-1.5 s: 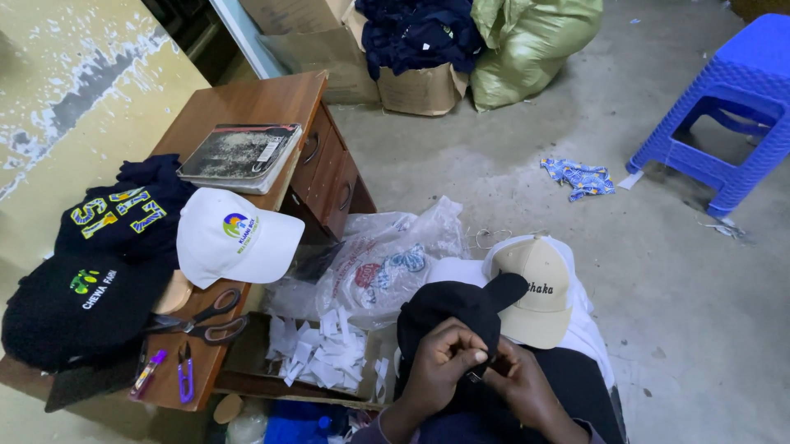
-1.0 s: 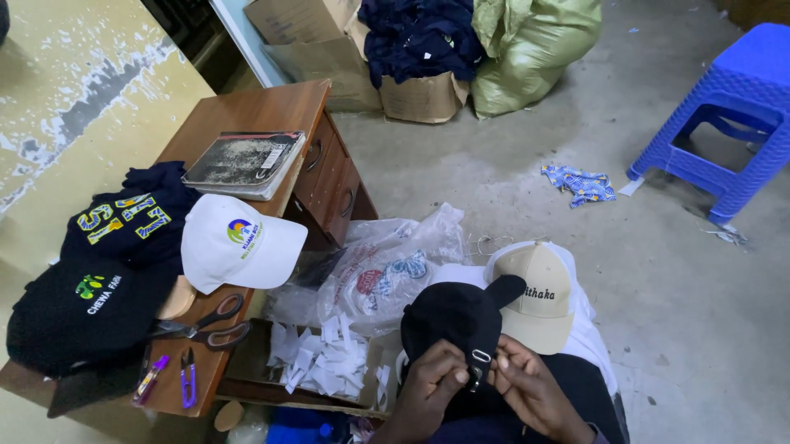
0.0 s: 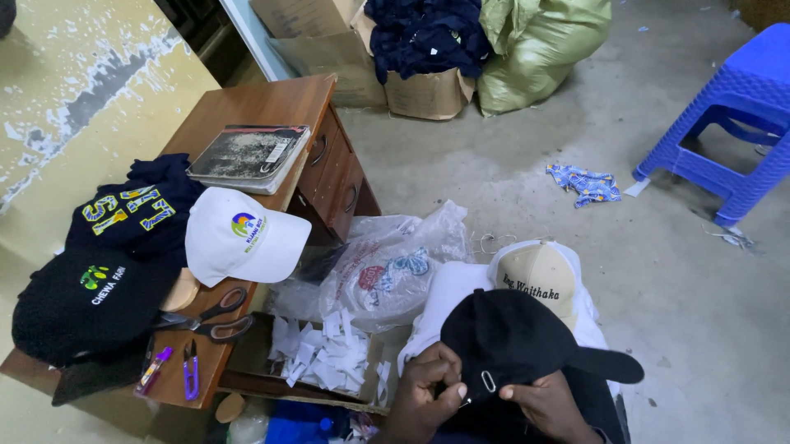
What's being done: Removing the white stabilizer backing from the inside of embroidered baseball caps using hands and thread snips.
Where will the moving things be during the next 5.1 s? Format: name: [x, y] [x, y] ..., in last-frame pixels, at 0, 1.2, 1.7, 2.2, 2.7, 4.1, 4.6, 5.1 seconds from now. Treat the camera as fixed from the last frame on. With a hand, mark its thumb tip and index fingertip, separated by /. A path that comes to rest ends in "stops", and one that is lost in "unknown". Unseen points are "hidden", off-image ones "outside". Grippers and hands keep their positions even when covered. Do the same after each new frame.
black cap embroidered "Kevo": [509, 337] [510, 345] [518, 350] [523, 349] [524, 348] [524, 347] [527, 354] [538, 358]
left hand: [466, 383]/[448, 396] [467, 382]/[444, 391] [472, 379]/[453, 389] [477, 369]/[464, 386] [481, 369]/[471, 378] [481, 360]/[476, 368] [487, 366]/[478, 379] [496, 377]/[495, 365]
right hand: [498, 387]/[512, 366] [491, 385]/[492, 361] [493, 390]/[496, 366] [487, 397]/[483, 375] [507, 397]/[504, 372] [506, 385]/[523, 334] unknown

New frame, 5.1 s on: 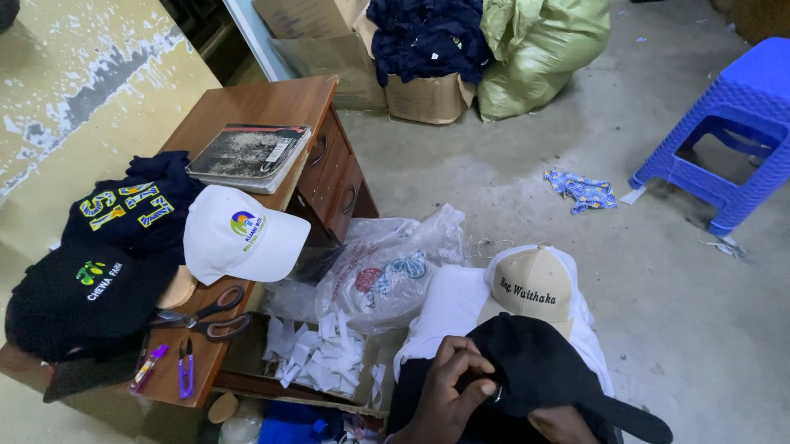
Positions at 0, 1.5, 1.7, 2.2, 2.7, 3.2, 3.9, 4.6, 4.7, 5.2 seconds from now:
black cap embroidered "Kevo": [536, 363] [525, 350] [518, 348] [510, 368] [451, 373] [468, 331] [499, 404] [474, 411] [463, 406] [455, 378]
left hand: [494, 381]/[493, 369] [507, 404]/[481, 403] [498, 401]/[474, 409] [452, 361]/[460, 355] [424, 307]/[431, 311] [397, 312]/[403, 317] [463, 426]/[438, 415] [407, 366]/[426, 389] [389, 349]/[415, 377] [366, 310]/[383, 342]

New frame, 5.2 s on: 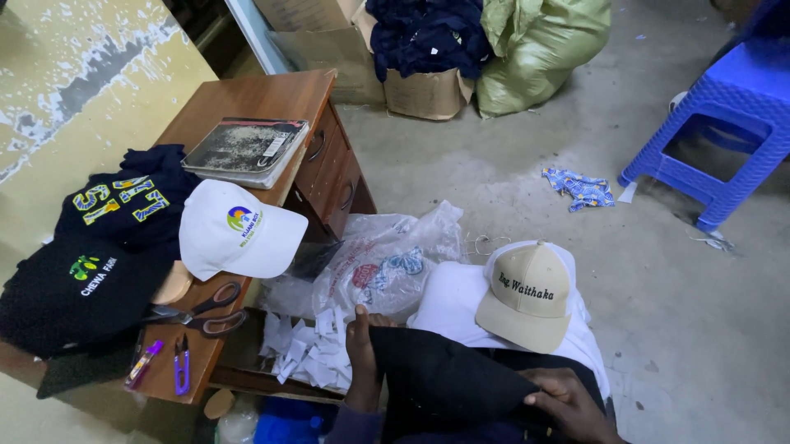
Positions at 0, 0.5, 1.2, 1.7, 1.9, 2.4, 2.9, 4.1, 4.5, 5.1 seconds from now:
black cap embroidered "Kevo": [451, 374] [461, 367] [458, 357] [226, 242] [135, 266] [88, 297] stops
beige and white embroidered cap: [528, 292] [528, 292] [528, 292] [528, 292] [528, 292] [528, 292] [527, 294] [471, 334] [522, 306] [490, 349]
purple thread snips: [181, 366] [181, 366] [181, 366] [181, 366] [181, 366] [181, 366] [181, 366] [181, 366] [181, 366] [315, 377]
left hand: [362, 306]/[379, 339] [402, 324]/[406, 317] [405, 390]/[416, 359] [271, 300]/[258, 279] [211, 300]/[193, 287] [155, 319]/[155, 312] [284, 300]/[293, 291] [416, 305]/[432, 310] [405, 318]/[405, 300] [180, 381]/[180, 370]
right hand: [521, 393]/[512, 389] [522, 357]/[513, 374] [528, 334]/[518, 333] [544, 342]/[517, 320] [539, 344]/[514, 326] [527, 352]/[508, 339] [524, 355]/[521, 327] [521, 349]/[512, 331] [545, 317]/[553, 315] [519, 362]/[510, 345]

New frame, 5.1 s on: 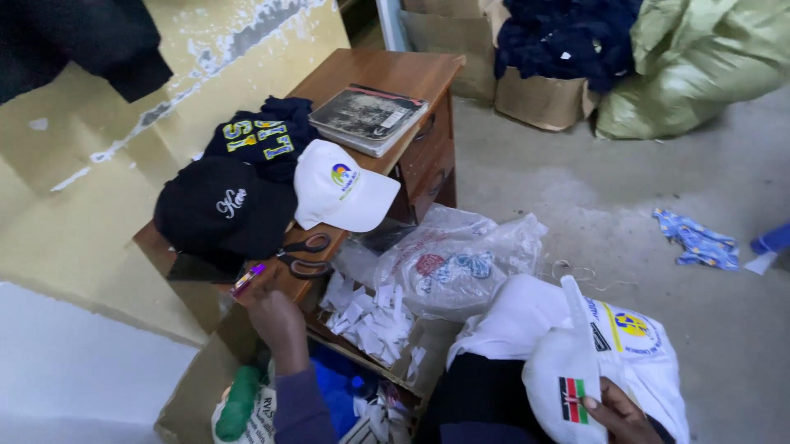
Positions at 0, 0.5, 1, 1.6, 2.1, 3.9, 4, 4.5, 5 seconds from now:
beige and white embroidered cap: [565, 376] [587, 383] [601, 387] [599, 390] [596, 391] [574, 399] [570, 384] [598, 367] [602, 369]
purple thread snips: [397, 343] [544, 404] [580, 406] [592, 406] [586, 404] [272, 301] stops
left hand: [273, 301]/[274, 292] [550, 417]/[560, 380] [581, 418]/[590, 393] [582, 412]/[591, 400] [577, 410]/[585, 393] [412, 302]/[415, 294] [477, 342]/[482, 335] [530, 368]/[547, 353] [557, 384]/[562, 371]
right hand: [589, 401]/[582, 381] [609, 402]/[601, 402] [617, 409]/[613, 410] [614, 409]/[612, 413] [607, 409]/[605, 411] outside/[533, 414] [568, 432]/[547, 402] [571, 430]/[561, 405] [578, 436]/[567, 410]

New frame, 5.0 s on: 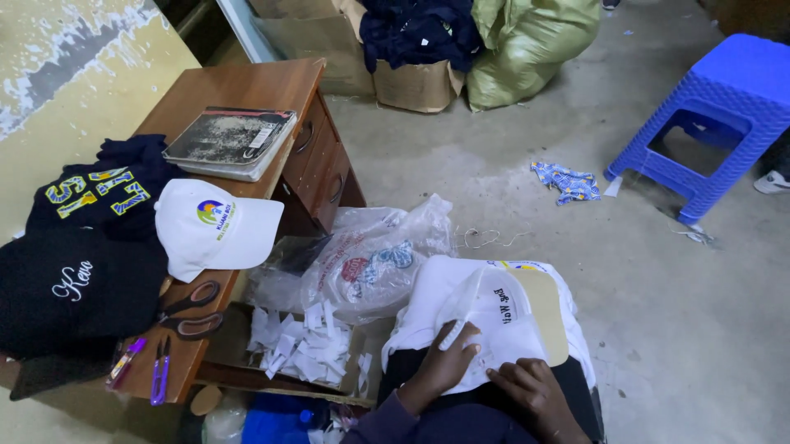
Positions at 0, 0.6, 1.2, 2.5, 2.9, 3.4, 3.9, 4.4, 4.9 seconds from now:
beige and white embroidered cap: [506, 321] [496, 305] [504, 310] [502, 304] [511, 304] [506, 305] [501, 305] [502, 301] [504, 300]
white stabilizer backing piece: [504, 335] [494, 321] [507, 329] [509, 345] [504, 342] [499, 340] [509, 339] [508, 366] [485, 358]
left hand: [478, 346]/[480, 333] [478, 332]/[475, 338] [488, 337]/[477, 340] [495, 362]/[513, 343] [490, 351]/[480, 337] [492, 359]/[485, 361] [496, 363]/[493, 346] [504, 390]/[493, 389] [483, 382]/[502, 346]
right hand: [504, 386]/[489, 368] [501, 363]/[499, 363] [496, 345]/[491, 351] [503, 342]/[511, 349] [502, 337]/[504, 332] [494, 346]/[498, 335] [489, 341]/[502, 336] [494, 330]/[507, 318] [526, 320]/[499, 311]

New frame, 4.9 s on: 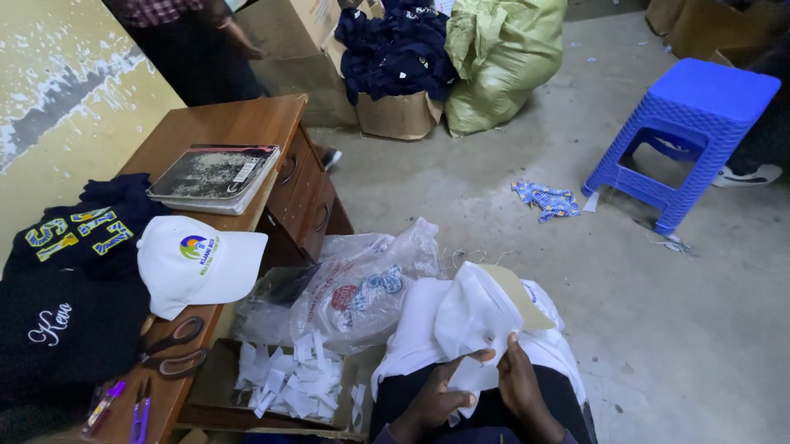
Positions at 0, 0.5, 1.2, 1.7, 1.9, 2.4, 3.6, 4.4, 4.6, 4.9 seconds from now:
beige and white embroidered cap: [489, 314] [496, 317] [485, 321] [451, 347] [461, 353] [521, 329] [477, 352] [469, 350] [467, 347] [455, 315]
white stabilizer backing piece: [474, 374] [456, 371] [490, 378] [485, 418] [457, 406] [362, 423] hidden hidden hidden hidden
white stabilizer backing piece: hidden hidden hidden hidden hidden hidden [469, 385] [465, 381] [457, 375] [457, 353]
left hand: [473, 398]/[489, 361] [452, 347]/[441, 316] [471, 379]/[467, 377] [477, 417]/[471, 415] [479, 410]/[481, 413] [391, 407]/[398, 421] [432, 394]/[444, 383] [463, 396]/[449, 401] [466, 399]/[461, 390] [450, 363]/[446, 369]
right hand: [512, 334]/[486, 327] [493, 347]/[480, 345] [477, 432]/[487, 443] unknown

